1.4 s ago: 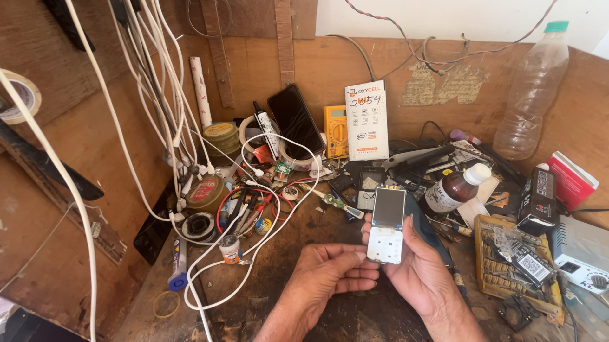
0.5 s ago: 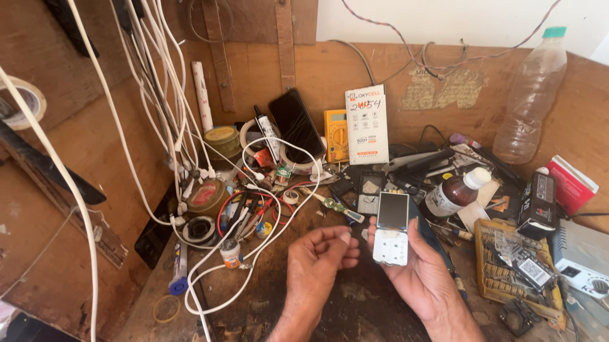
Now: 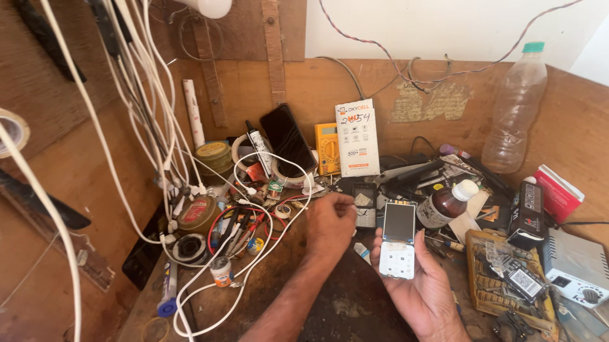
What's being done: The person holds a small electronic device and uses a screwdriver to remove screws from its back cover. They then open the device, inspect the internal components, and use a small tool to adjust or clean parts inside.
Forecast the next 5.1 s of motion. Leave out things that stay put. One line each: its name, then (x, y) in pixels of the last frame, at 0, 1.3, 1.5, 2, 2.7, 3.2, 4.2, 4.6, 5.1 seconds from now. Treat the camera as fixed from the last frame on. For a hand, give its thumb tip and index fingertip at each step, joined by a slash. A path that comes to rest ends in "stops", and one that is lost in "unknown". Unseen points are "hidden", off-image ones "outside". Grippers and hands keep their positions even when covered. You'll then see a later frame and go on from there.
phone circuit board with screen and white keypad contacts: (398, 240) (381, 212) stops
black phone front housing with keypad: (364, 205) (352, 172) (355, 172) (347, 166) (308, 204) (309, 207) (308, 203) (298, 191) (295, 201)
left hand: (353, 207)/(349, 201) (364, 199)/(339, 182) (363, 199)/(340, 182) (357, 192)/(330, 171) (320, 235)/(290, 201) (319, 242)/(309, 233) (310, 230)/(293, 208) (277, 227)/(290, 200) (281, 233)/(281, 229)
right hand: (419, 229)/(390, 223) (403, 206)/(373, 200) (406, 207)/(374, 202) (407, 208)/(379, 202) (405, 208)/(377, 204) stops

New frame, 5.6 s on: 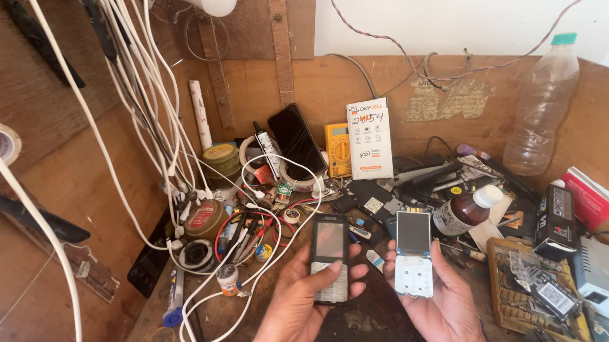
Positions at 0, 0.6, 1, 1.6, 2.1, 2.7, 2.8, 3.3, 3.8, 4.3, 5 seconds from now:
phone circuit board with screen and white keypad contacts: (413, 254) (403, 249) (400, 247) (324, 260) (324, 274) (310, 284) stops
black phone front housing with keypad: (329, 258) (347, 263) (320, 250) (287, 248) (289, 246) (292, 244) (293, 243) (294, 237) (298, 240) (301, 245) (298, 236)
small cleaning brush with worn green handle: (354, 229) (354, 229) (354, 229) (354, 229) (354, 229) (331, 223) (330, 221) (345, 209) (347, 202) (312, 227) (295, 249)
left hand: (335, 263)/(338, 237) (314, 250)/(331, 229) (308, 237)/(317, 223) (280, 232)/(286, 224) (280, 232)/(287, 224) (265, 232)/(290, 219) (266, 230)/(289, 217) (271, 227)/(286, 212) (272, 227)/(295, 216) (280, 227)/(305, 221) (275, 227)/(289, 215)
right hand: (438, 243)/(407, 235) (443, 251)/(408, 243) (441, 251)/(406, 240) (363, 241)/(349, 243) (351, 255)/(352, 254) (353, 232)/(353, 228) (344, 227)/(348, 220) (369, 228)/(372, 210) (359, 209)/(358, 200) (340, 236)/(314, 205) (321, 256)/(312, 229)

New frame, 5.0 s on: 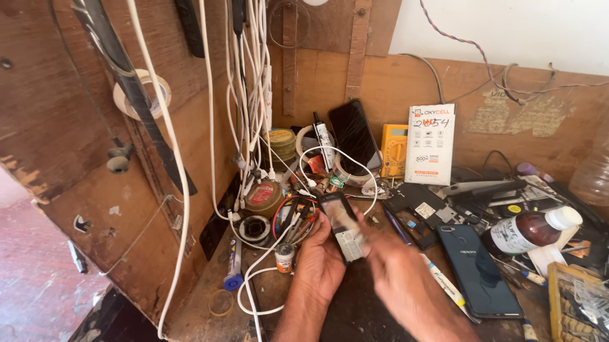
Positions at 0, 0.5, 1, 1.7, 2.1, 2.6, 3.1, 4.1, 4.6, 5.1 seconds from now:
black phone front housing with keypad: (344, 227) (341, 224) (339, 225) (337, 224) (332, 219) (332, 222) (335, 225) (334, 218) (335, 224) (334, 224)
small cleaning brush with worn green handle: (360, 236) (343, 229) (354, 251) (352, 220) (348, 250) (341, 246) (351, 227) (329, 230) (372, 228) (358, 244)
left hand: (322, 215)/(336, 205) (322, 216)/(334, 206) (316, 214)/(332, 202) (315, 212)/(330, 202) stops
right hand: (370, 249)/(362, 222) (355, 244)/(351, 232) (366, 261)/(358, 234) (366, 243)/(360, 212) (358, 256)/(355, 231) (351, 252)/(346, 222) (372, 254)/(360, 219) (338, 242)/(336, 219) (382, 244)/(379, 227) (360, 253)/(354, 235)

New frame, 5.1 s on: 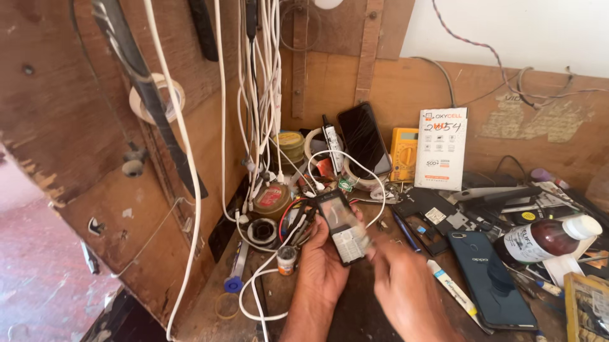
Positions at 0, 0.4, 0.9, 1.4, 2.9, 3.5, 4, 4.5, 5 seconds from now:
black phone front housing with keypad: (343, 227) (338, 225) (347, 232) (361, 225) (365, 224) (361, 219) (347, 212) stops
small cleaning brush with worn green handle: (367, 248) (344, 238) (348, 223) (396, 210) (384, 223) (396, 236) (388, 261) (415, 246) (387, 257)
left hand: (319, 216)/(334, 204) (317, 219)/(334, 208) (326, 220)/(337, 210) (348, 200)/(374, 202) (346, 210)/(355, 200) (340, 204)/(352, 195) (324, 201)/(336, 186) (320, 204)/(331, 191) (318, 205)/(332, 198)
right hand: (369, 257)/(362, 238) (357, 245)/(349, 232) (353, 233)/(348, 216) (402, 218)/(394, 198) (391, 237)/(385, 209) (408, 251)/(396, 224) (399, 285)/(389, 251) (419, 265)/(410, 242) (398, 273)/(396, 243)

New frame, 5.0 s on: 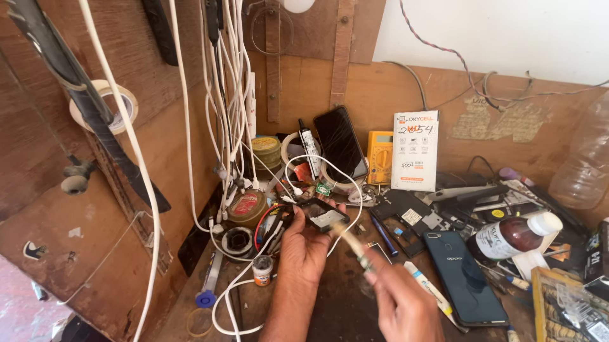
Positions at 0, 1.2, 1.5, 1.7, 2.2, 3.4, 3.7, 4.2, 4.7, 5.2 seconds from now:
phone circuit board with screen and white keypad contacts: (380, 258) (380, 258) (387, 278) (387, 277) (403, 252) (433, 261) (430, 263) (417, 276) (430, 215) (455, 222)
black phone front housing with keypad: (323, 215) (326, 220) (328, 220) (323, 228) (345, 234) (349, 225) (347, 226) (345, 228) (341, 196) (358, 203)
small cleaning brush with worn green handle: (364, 260) (493, 276) stops
left hand: (296, 210)/(311, 203) (305, 207)/(313, 199) (304, 207)/(321, 202) (300, 203)/(329, 201) (371, 232)/(365, 228) (383, 234)/(371, 227) (380, 235)/(367, 227) (378, 240)/(364, 229) (372, 189)/(363, 185) (390, 195)/(385, 193)
right hand: (376, 276)/(373, 246) (392, 280)/(416, 262) (367, 281)/(397, 248) (371, 279)/(399, 244) (386, 257)/(429, 231) (397, 258)/(439, 234) (394, 260)/(435, 237) (406, 235)/(427, 233) (397, 253)/(383, 235) (381, 240)/(375, 233)

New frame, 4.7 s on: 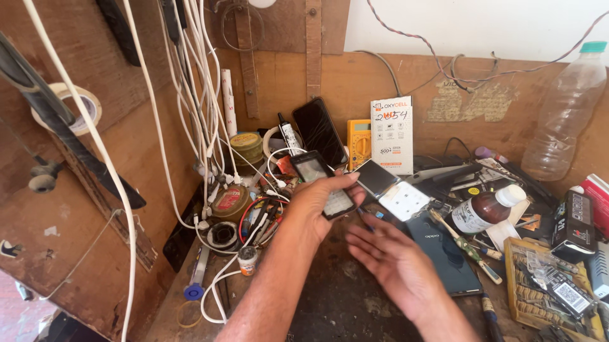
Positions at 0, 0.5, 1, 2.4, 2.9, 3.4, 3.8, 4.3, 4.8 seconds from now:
phone circuit board with screen and white keypad contacts: (390, 190) (406, 194) (387, 218) (396, 245) (391, 236) (370, 221) (361, 220) (356, 220) (356, 219)
black phone front housing with keypad: (323, 184) (338, 190) (323, 195) (339, 206) (338, 222) (348, 224) stops
left hand: (351, 175)/(343, 173) (368, 179)/(364, 178) (354, 194)/(347, 189) (369, 215)/(362, 204) (316, 196)/(345, 200) (328, 208)/(337, 193) (331, 209)/(339, 191) (329, 209)/(341, 193) (330, 210)/(342, 196)
right hand: (378, 234)/(365, 218) (363, 224)/(358, 218) (400, 225)/(380, 225) (413, 236)/(376, 232) (403, 230)/(389, 236) (363, 235)/(385, 219) (358, 234)/(371, 210) (356, 237)/(369, 213) (353, 235)/(366, 208)

